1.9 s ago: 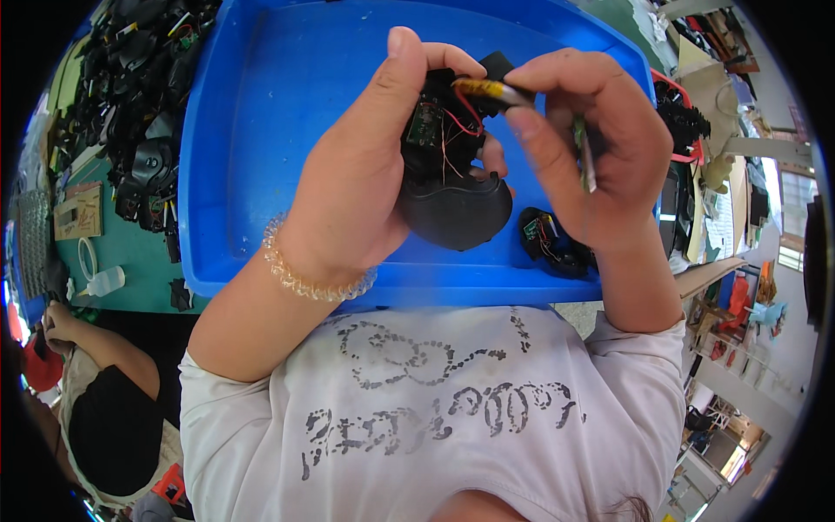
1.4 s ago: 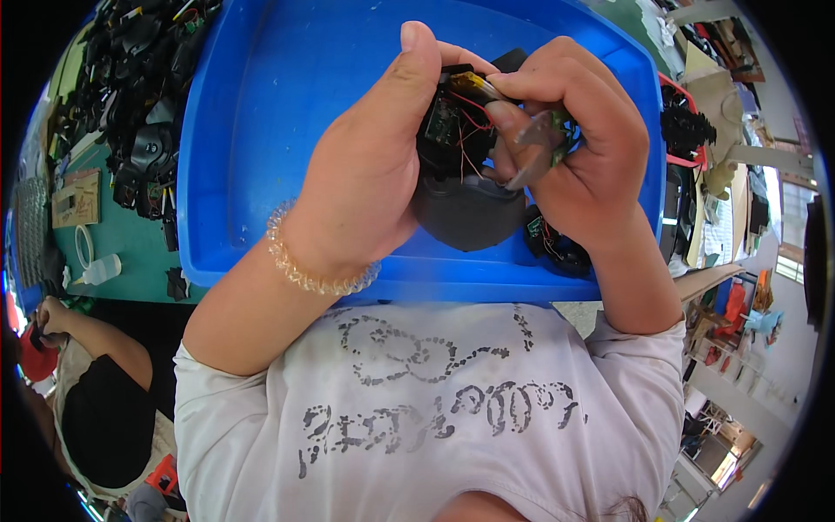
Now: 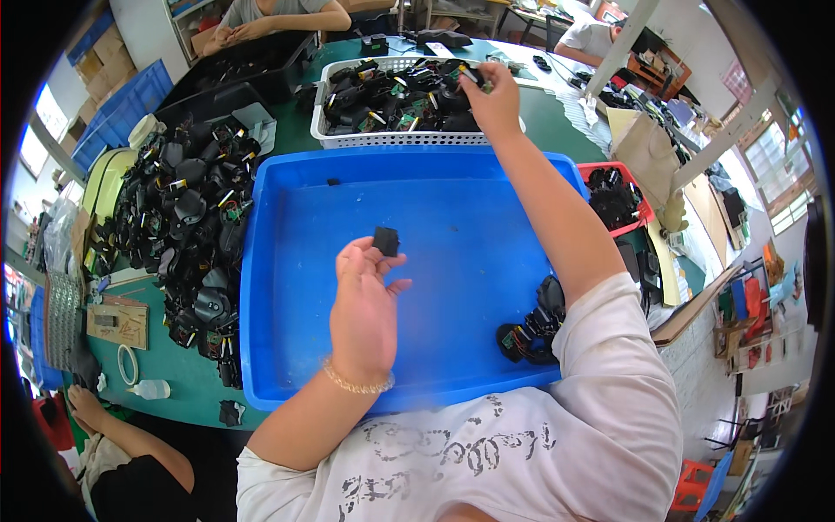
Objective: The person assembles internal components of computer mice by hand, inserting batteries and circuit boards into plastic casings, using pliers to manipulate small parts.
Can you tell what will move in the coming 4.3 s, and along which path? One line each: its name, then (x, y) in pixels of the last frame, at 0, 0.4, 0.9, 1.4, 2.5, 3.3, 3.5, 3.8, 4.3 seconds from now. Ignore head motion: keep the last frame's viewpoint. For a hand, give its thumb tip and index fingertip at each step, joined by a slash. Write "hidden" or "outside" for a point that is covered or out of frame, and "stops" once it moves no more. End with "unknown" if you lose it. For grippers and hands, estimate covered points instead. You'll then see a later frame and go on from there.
green-handled snips: (480, 81) (530, 126) (570, 173) (420, 49) (493, 306) (466, 221) (467, 266) (471, 275) (490, 296)
wad of black tape pieces: (386, 241) (408, 258) (412, 264) (414, 263) (398, 252) (453, 280) hidden hidden hidden
open black mouse casing with battery: (463, 81) (459, 114) (453, 154) (387, 89) hidden hidden hidden hidden hidden
open black mouse casing with battery: (524, 342) (524, 342) (524, 342) (524, 342) (509, 334) (423, 304) (423, 304) (437, 308) (449, 295)
left hand: (352, 252)/(379, 242) (371, 271)/(400, 256) (383, 281)/(401, 261) (393, 273)/(403, 257) (365, 260)/(389, 243) (391, 246)/(449, 266) (382, 253)/(430, 260) (400, 252)/(442, 252) (446, 277)/(444, 255)
right hand: (460, 78)/(475, 69) (464, 96)/(493, 69) (457, 151)/(516, 85) (388, 69)/(409, 50) (505, 326)/(500, 314) (433, 262)/(435, 246) (435, 292)/(443, 272) (448, 290)/(449, 260) (485, 288)/(469, 255)

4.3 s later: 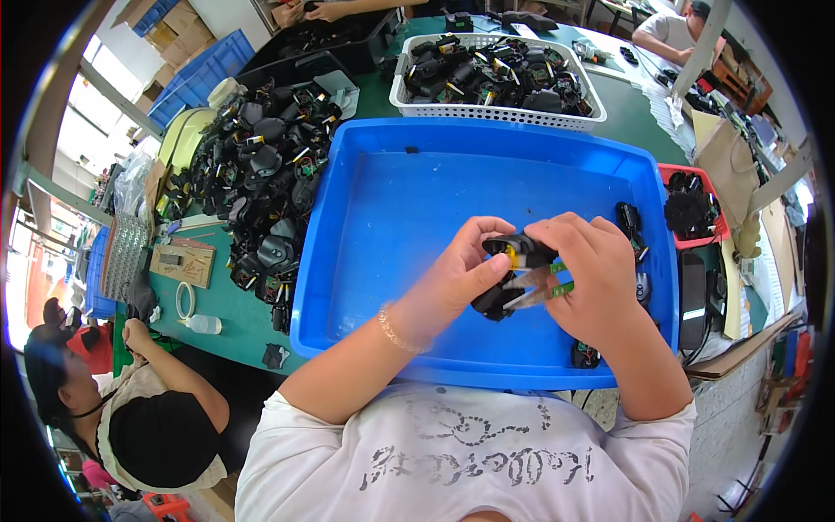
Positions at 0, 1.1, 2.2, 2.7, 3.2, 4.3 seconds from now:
green-handled snips: (548, 281) (573, 294) hidden hidden (617, 212) (582, 184)
wad of black tape pieces: hidden hidden (523, 266) (499, 248) (505, 247) hidden
open black mouse casing with battery: (506, 271) (496, 301) (464, 59) hidden hidden hidden
open black mouse casing with green circuit board: (630, 228) (630, 228) (630, 228) (630, 228) (632, 243) (514, 222)
left hand: (507, 252)/(512, 232) (489, 302)/(528, 261) (498, 243)/(519, 252) (468, 250)/(496, 239) (465, 245)/(492, 232) (520, 280)/(513, 232)
right hand: (545, 273)/(532, 233) (521, 304)/(529, 272) (460, 39)/(479, 37) (582, 149)/(592, 130) (634, 221)/(619, 193) (538, 224)/(554, 174)

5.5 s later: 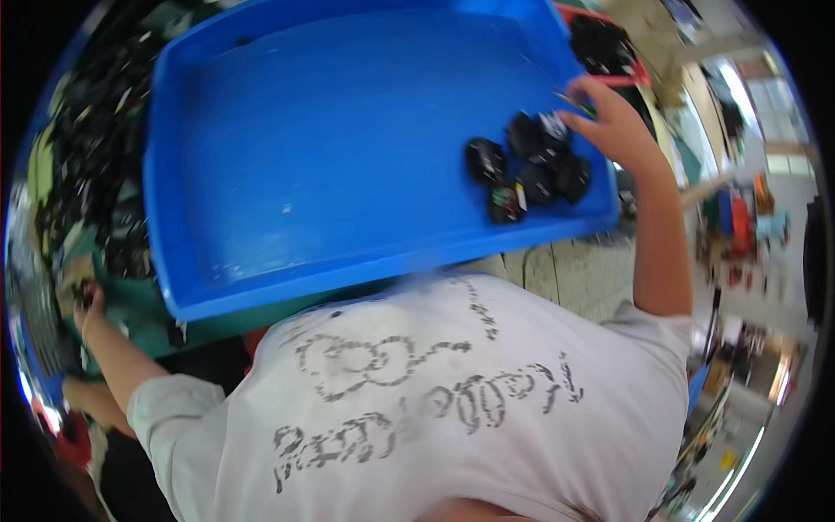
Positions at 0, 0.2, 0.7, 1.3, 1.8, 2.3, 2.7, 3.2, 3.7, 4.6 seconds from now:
green-handled snips: (579, 103) (582, 130) (474, 149) (551, 36) (466, 48) (470, 57) (484, 106) (498, 150) (455, 106) (431, 117)
wad of black tape pieces: hidden hidden hidden (321, 64) hidden hidden hidden (396, 76) hidden hidden
open black mouse casing with green circuit board: (82, 294) (87, 265) hidden hidden hidden hidden hidden hidden hidden hidden
open black and grey mouse casing with battery: (496, 180) (496, 180) (501, 187) (495, 82) (389, 72) (375, 105) (378, 122) (398, 136) (353, 132) (351, 133)
left hand: (78, 292)/(77, 284) (81, 273)/(88, 255) (53, 206)/(48, 207) (316, 69)/(316, 36) (400, 126)/(375, 34) (378, 105)/(371, 68) (393, 146)/(395, 103) (396, 142)/(396, 79) (366, 110)/(398, 50) (353, 101)/(367, 68)
right hand: (568, 116)/(575, 96) (573, 144)/(580, 123) (502, 170)/(476, 140) (512, 61)/(516, 53) (452, 29)/(404, 45) (436, 73)/(398, 62) (410, 122)/(409, 47) (413, 118)/(409, 82) (400, 105)/(397, 64) (409, 113)/(400, 76)

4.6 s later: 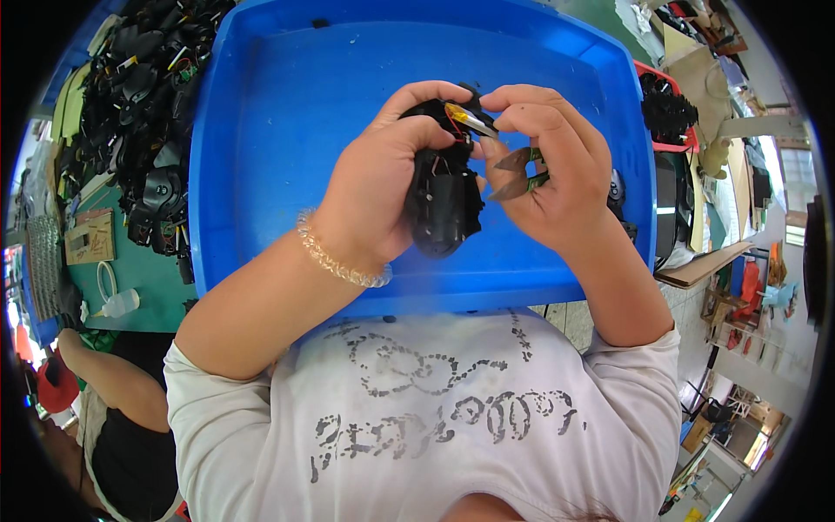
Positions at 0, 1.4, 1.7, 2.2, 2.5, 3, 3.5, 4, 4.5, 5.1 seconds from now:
green-handled snips: (526, 171) (564, 122) (561, 119) (525, 155) (570, 117) (560, 122) (525, 116) (527, 116) (515, 101) (531, 101)
wad of black tape pieces: hidden hidden hidden hidden hidden hidden hidden hidden (482, 67) (503, 74)
open black and grey mouse casing with battery: (444, 172) (450, 185) (452, 184) (453, 201) (454, 202) (435, 179) (446, 191) (452, 194) (450, 171) (456, 167)
left hand: (444, 132)/(459, 94) (491, 130)/(493, 121) (479, 120)/(493, 124) (494, 149)/(497, 143) (502, 161)/(505, 147) (446, 94)/(460, 104) (471, 118)/(478, 113) (476, 118)/(481, 111) (469, 97)/(469, 86) (485, 103)/(482, 107)
right hand: (497, 155)/(507, 121) (524, 125)/(522, 131) (525, 120)/(524, 134) (501, 141)/(513, 136) (531, 105)/(527, 128) (540, 112)/(532, 107) (510, 122)/(528, 122) (507, 122)/(532, 124) (500, 110)/(521, 107) (507, 113)/(526, 96)

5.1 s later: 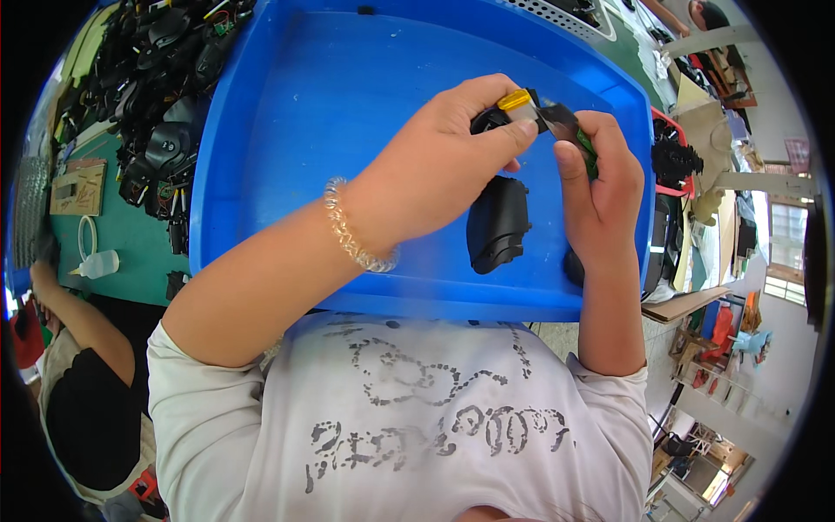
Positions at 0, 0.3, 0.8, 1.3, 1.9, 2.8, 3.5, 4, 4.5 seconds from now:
green-handled snips: (571, 133) (597, 151) (594, 217) (593, 186) (628, 158) (585, 180) (559, 157) (570, 157) (546, 151)
wad of black tape pieces: (563, 106) (575, 113) (596, 126) (586, 132) (568, 92) hidden (547, 117) (553, 118) hidden
open black and grey mouse casing with battery: (497, 180) (497, 149) (526, 170) (533, 163) (499, 128) (511, 190) (506, 176) (506, 179) (497, 176)
left hand: (539, 127)/(530, 129) (519, 114)/(516, 116) (546, 131)/(541, 134) (544, 135)/(538, 135) (503, 48)/(519, 75) (515, 106)/(547, 147) (494, 82)/(535, 126) (497, 86)/(544, 130) (485, 88)/(532, 127)
right hand: (550, 139)/(566, 127) (571, 162)/(576, 150) (626, 190)/(570, 237) (623, 148)/(565, 191) (618, 177)/(597, 149) (553, 156)/(559, 137) (531, 147)/(540, 146) (528, 145)/(533, 151) (518, 145)/(526, 155)

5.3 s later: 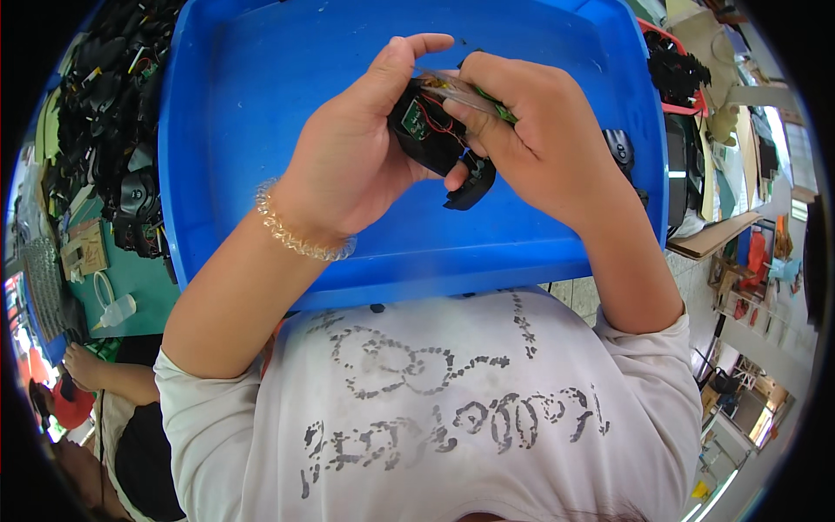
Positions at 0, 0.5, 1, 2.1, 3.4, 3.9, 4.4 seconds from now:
green-handled snips: (480, 99) (504, 86) (470, 9) hidden (627, 69) (624, 92) (615, 108)
wad of black tape pieces: hidden (493, 37) outside outside (484, 112) hidden hidden
open black and grey mouse casing with battery: (440, 137) (440, 124) outside hidden hidden hidden hidden
open black and silver mouse casing: (618, 149) (618, 149) hidden hidden outside (432, 22) outside
left hand: (386, 31)/(455, 48) (385, 12)/(457, 29) outside (234, 8)/outside (395, 25)/(467, 81) outside/(465, 2) (356, 37)/outside
right hand: (471, 109)/(472, 110) (468, 111)/(471, 89) (419, 6)/outside unknown

